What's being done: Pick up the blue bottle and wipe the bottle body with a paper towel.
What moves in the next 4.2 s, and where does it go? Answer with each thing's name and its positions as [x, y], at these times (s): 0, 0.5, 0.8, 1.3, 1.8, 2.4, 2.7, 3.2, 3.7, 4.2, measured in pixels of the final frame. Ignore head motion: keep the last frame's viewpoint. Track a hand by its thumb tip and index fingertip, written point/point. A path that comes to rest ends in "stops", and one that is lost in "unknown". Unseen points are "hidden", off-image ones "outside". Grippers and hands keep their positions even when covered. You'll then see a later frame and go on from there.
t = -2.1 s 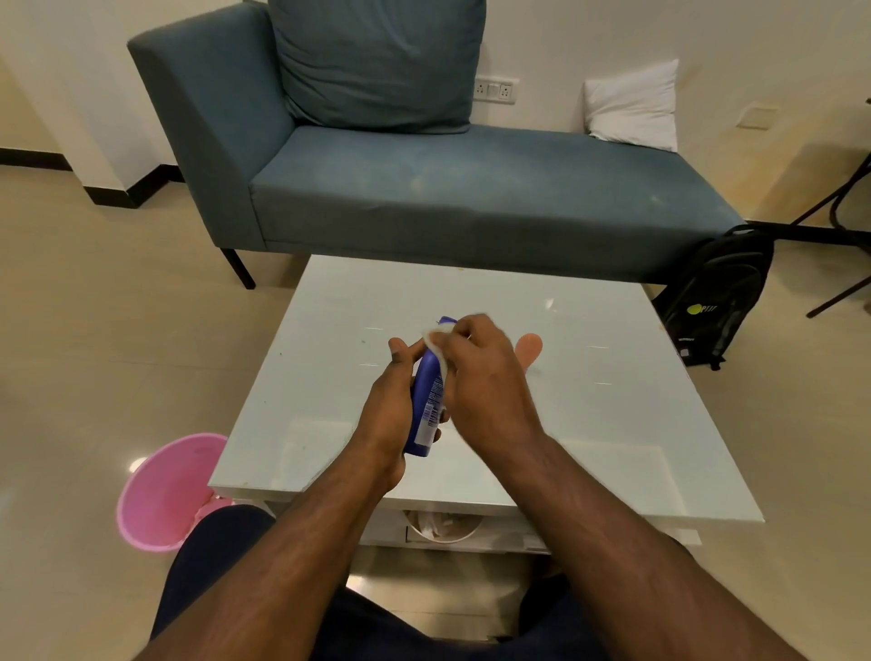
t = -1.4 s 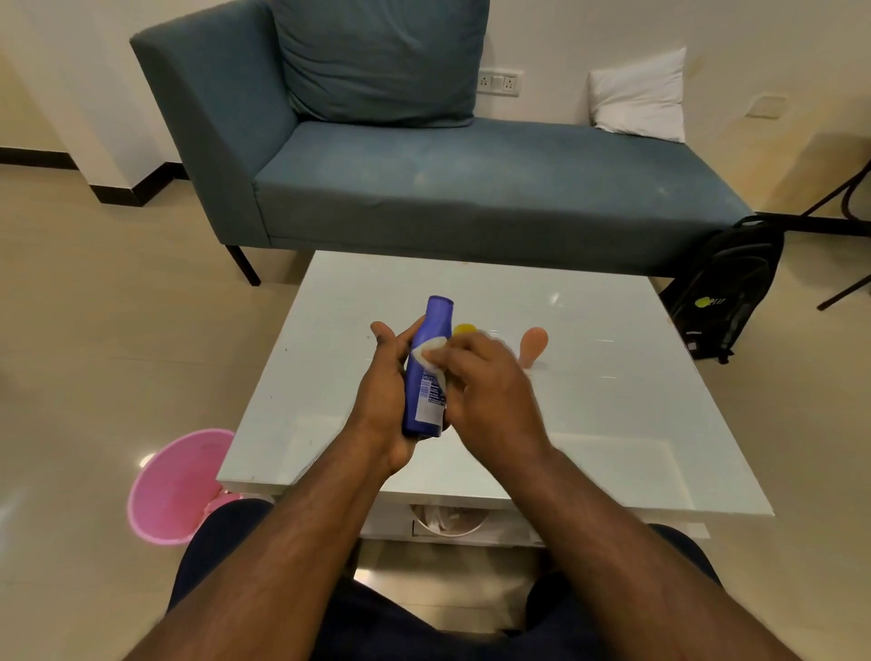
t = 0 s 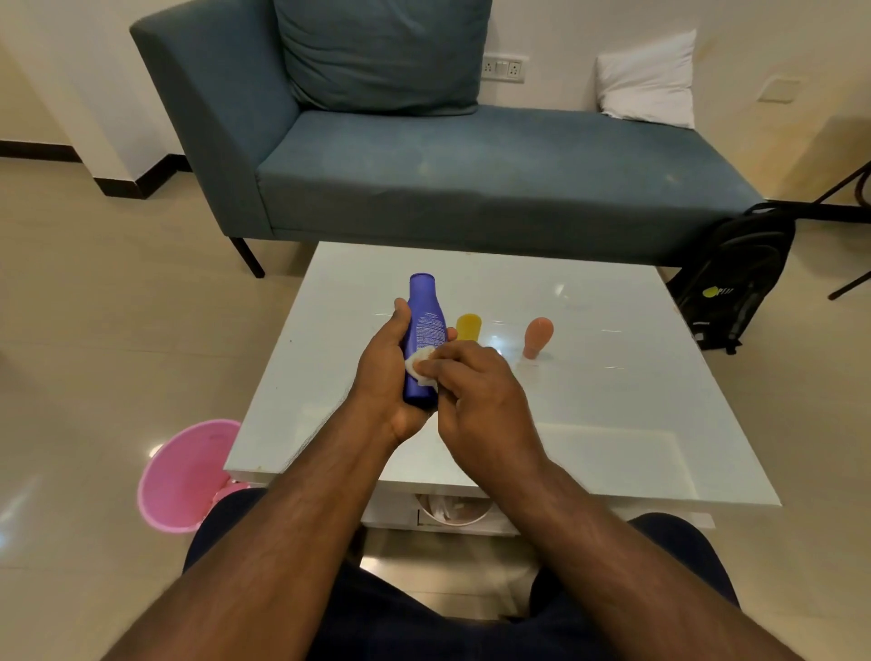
blue bottle: [423, 341] [412, 336] [408, 339] [406, 344] [405, 347] [424, 349] [417, 348] [432, 355] [436, 359] [448, 364]
white paper towel: [421, 365] [416, 381] [417, 362] [416, 365] [429, 367] [444, 326] [435, 373] [444, 343] [442, 340] [460, 314]
left hand: [404, 308]/[449, 328] [392, 308]/[431, 321] [392, 311]/[429, 327] [399, 323]/[431, 338] [397, 323]/[424, 333] [431, 322]/[447, 330] [421, 323]/[427, 323] [430, 332]/[439, 326] [430, 337]/[447, 340] [463, 347]/[447, 325]
right hand: [429, 387]/[427, 356] [431, 391]/[428, 367] [428, 387]/[426, 359] [431, 382]/[423, 361] [436, 387]/[433, 361] [451, 318]/[447, 309] [442, 370]/[434, 354] [445, 357]/[446, 338] [449, 348]/[448, 332] [465, 315]/[470, 314]

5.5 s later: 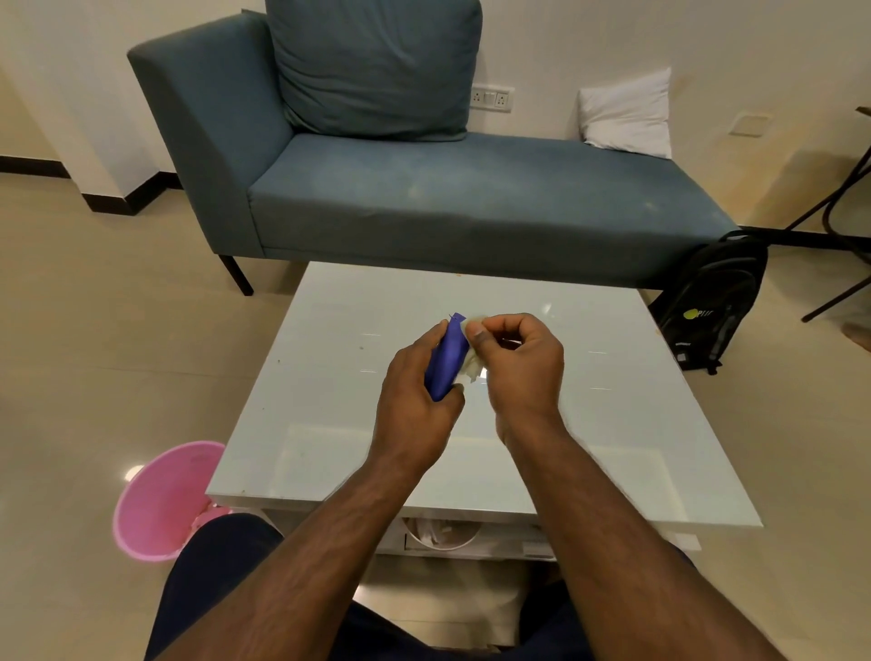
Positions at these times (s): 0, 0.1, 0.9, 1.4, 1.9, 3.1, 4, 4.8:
blue bottle: [445, 361] [442, 363] [446, 364] [448, 362] [446, 372] [434, 367] [420, 356] [410, 363]
white paper towel: [472, 356] [460, 346] [476, 363] [476, 362] [474, 370] [427, 370] [444, 395] [431, 389]
left hand: [464, 387]/[437, 329] [463, 385]/[438, 327] [466, 390]/[438, 330] [467, 388]/[446, 330] [458, 395]/[439, 341] [399, 333]/[436, 343] [425, 319]/[435, 336] [394, 330]/[432, 348]
right hand: [469, 324]/[479, 324] [464, 332]/[471, 333] [472, 324]/[478, 314] [473, 323]/[477, 317] [468, 333]/[472, 331] [432, 409]/[428, 377] [448, 374]/[441, 364] [435, 397]/[421, 380]

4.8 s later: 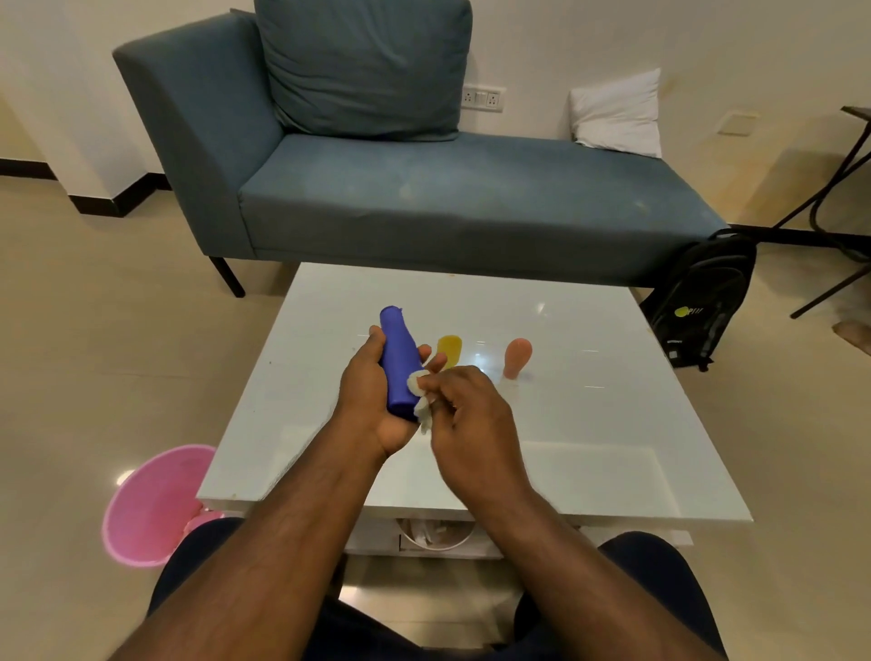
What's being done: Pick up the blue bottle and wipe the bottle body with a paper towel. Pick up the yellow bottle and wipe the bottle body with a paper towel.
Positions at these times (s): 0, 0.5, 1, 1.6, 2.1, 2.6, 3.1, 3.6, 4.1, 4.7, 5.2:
blue bottle: [400, 364] [396, 388] [417, 421] [388, 342] stops
yellow bottle with white cap: [449, 352] [449, 352] [449, 352] [449, 352] [449, 352] [449, 352] [449, 352] [450, 353] [458, 364] [446, 417] [439, 465]
white paper towel: [421, 390] [452, 420] [459, 417] [468, 421] [470, 426] [470, 426] [473, 424] [480, 424] [483, 409] [467, 448] [459, 423]
left hand: [384, 331]/[423, 348] [380, 360]/[410, 370] [413, 398]/[422, 406] [387, 355]/[384, 333] [385, 354]/[391, 332] [378, 366]/[376, 338] [434, 387]/[425, 370] [452, 368]/[439, 353] [463, 390]/[453, 379] [424, 405]/[455, 425] [416, 452]/[452, 470]
right hand: [425, 398]/[411, 381] [454, 409]/[452, 400] [461, 406]/[460, 398] [471, 415]/[468, 410] [471, 419]/[469, 414] [471, 419]/[469, 414] [475, 416]/[474, 411] [482, 416]/[483, 410] [487, 402]/[487, 394] [469, 431]/[467, 424] [468, 416]/[455, 409]

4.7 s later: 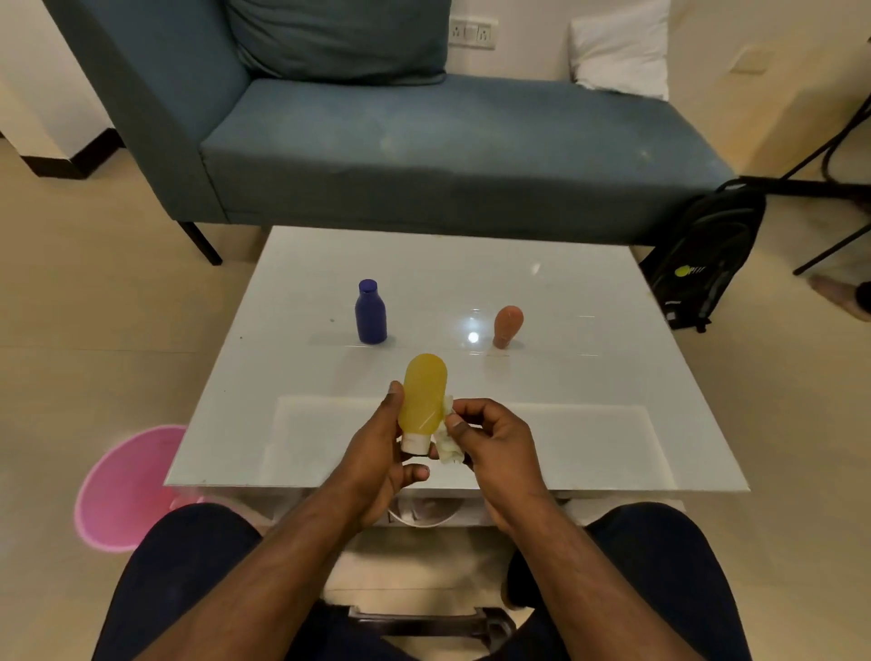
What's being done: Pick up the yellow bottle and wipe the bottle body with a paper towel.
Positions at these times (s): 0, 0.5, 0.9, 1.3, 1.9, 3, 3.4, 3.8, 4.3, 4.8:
yellow bottle with white cap: [423, 402] [415, 454] [406, 456] [403, 457] [412, 457] [397, 445] stops
white paper towel: [448, 433] [436, 409] [410, 404] [405, 407] [426, 407] [392, 456] [405, 445] [408, 437] [400, 457] [410, 420]
left hand: [399, 387]/[436, 406] [390, 441]/[432, 457] [377, 435]/[433, 444] [376, 430]/[435, 436] [374, 432]/[433, 436] [351, 422]/[429, 423] [348, 424]/[429, 426] [349, 419]/[426, 421] [369, 428]/[423, 438] [377, 427]/[427, 440]
right hand: [450, 414]/[448, 407] [446, 401]/[432, 393] [420, 434]/[408, 401] [412, 447]/[398, 417] [435, 427]/[419, 408] [409, 499]/[391, 463] [421, 481]/[407, 451] [422, 466]/[408, 438] [428, 484]/[404, 464] [425, 440]/[411, 427]

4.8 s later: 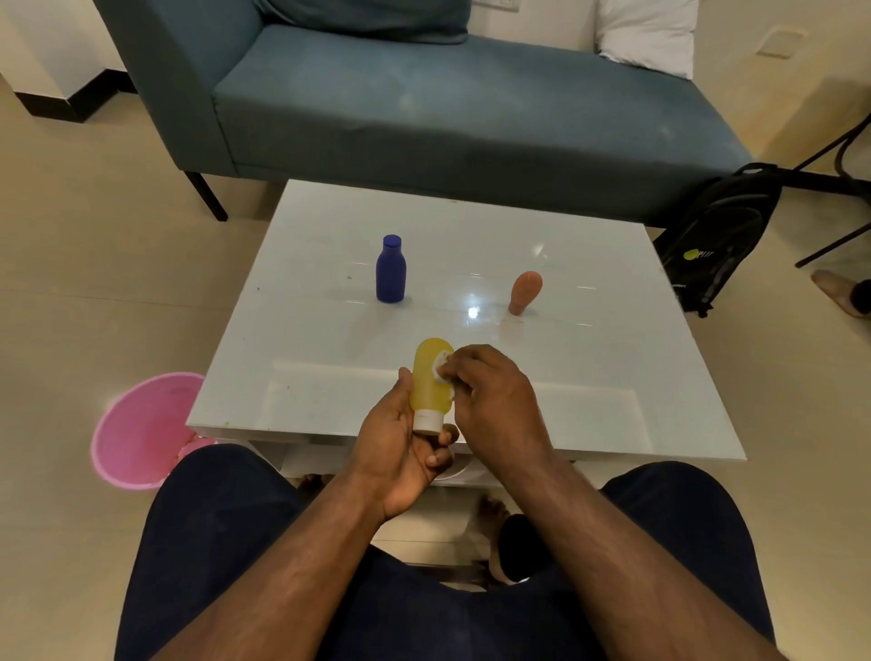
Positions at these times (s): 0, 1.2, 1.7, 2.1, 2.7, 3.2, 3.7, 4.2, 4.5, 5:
yellow bottle with white cap: [431, 384] [432, 382] [429, 386] [421, 380] [416, 376] [422, 385] [433, 392] [441, 396] [439, 393] [428, 395]
white paper towel: [442, 365] [416, 402] [424, 410] [429, 407] [427, 387] [425, 392] [433, 382] [455, 347] [452, 362] [439, 351]
left hand: [410, 371]/[456, 387] [389, 363]/[459, 371] [405, 364]/[460, 390] [402, 375]/[444, 389] [398, 371]/[440, 375] [409, 377]/[437, 369] [422, 382]/[445, 364] [432, 383]/[449, 368] [426, 382]/[451, 373] [418, 364]/[462, 383]
right hand: [456, 385]/[443, 372] [427, 444]/[412, 407] [442, 436]/[427, 415] [448, 421]/[432, 407] [442, 407]/[426, 390] [442, 414]/[427, 398] [447, 400]/[438, 379] [468, 360]/[453, 345] [468, 371]/[450, 359] [455, 356]/[438, 349]

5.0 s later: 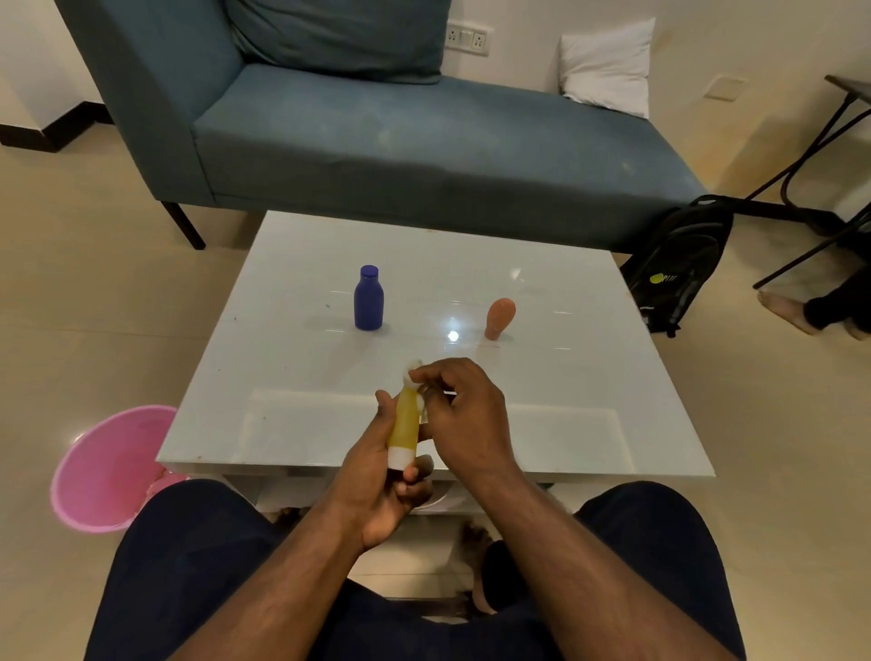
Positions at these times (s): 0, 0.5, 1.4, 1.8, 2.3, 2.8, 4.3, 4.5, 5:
yellow bottle with white cap: [404, 424] [402, 428] [407, 434] [403, 436] [397, 440] [388, 419] [387, 417] [389, 419] [398, 423]
white paper towel: [414, 380] [411, 382] [410, 383] [405, 387] [393, 400] [377, 442] [393, 420] [392, 438] [408, 416]
left hand: [394, 393]/[437, 410] [393, 396]/[431, 417] [399, 398]/[428, 421] [364, 395]/[418, 418] [354, 394]/[422, 410] [338, 395]/[401, 396] [362, 397]/[407, 405] [366, 400]/[410, 408] [377, 402]/[417, 410]
right hand: [430, 384]/[413, 378] [422, 392]/[404, 378] [426, 396]/[408, 377] [409, 424]/[407, 391] [390, 456]/[389, 412] [385, 485]/[373, 453] [400, 428]/[394, 418] [408, 434]/[396, 425] [416, 413]/[408, 410]

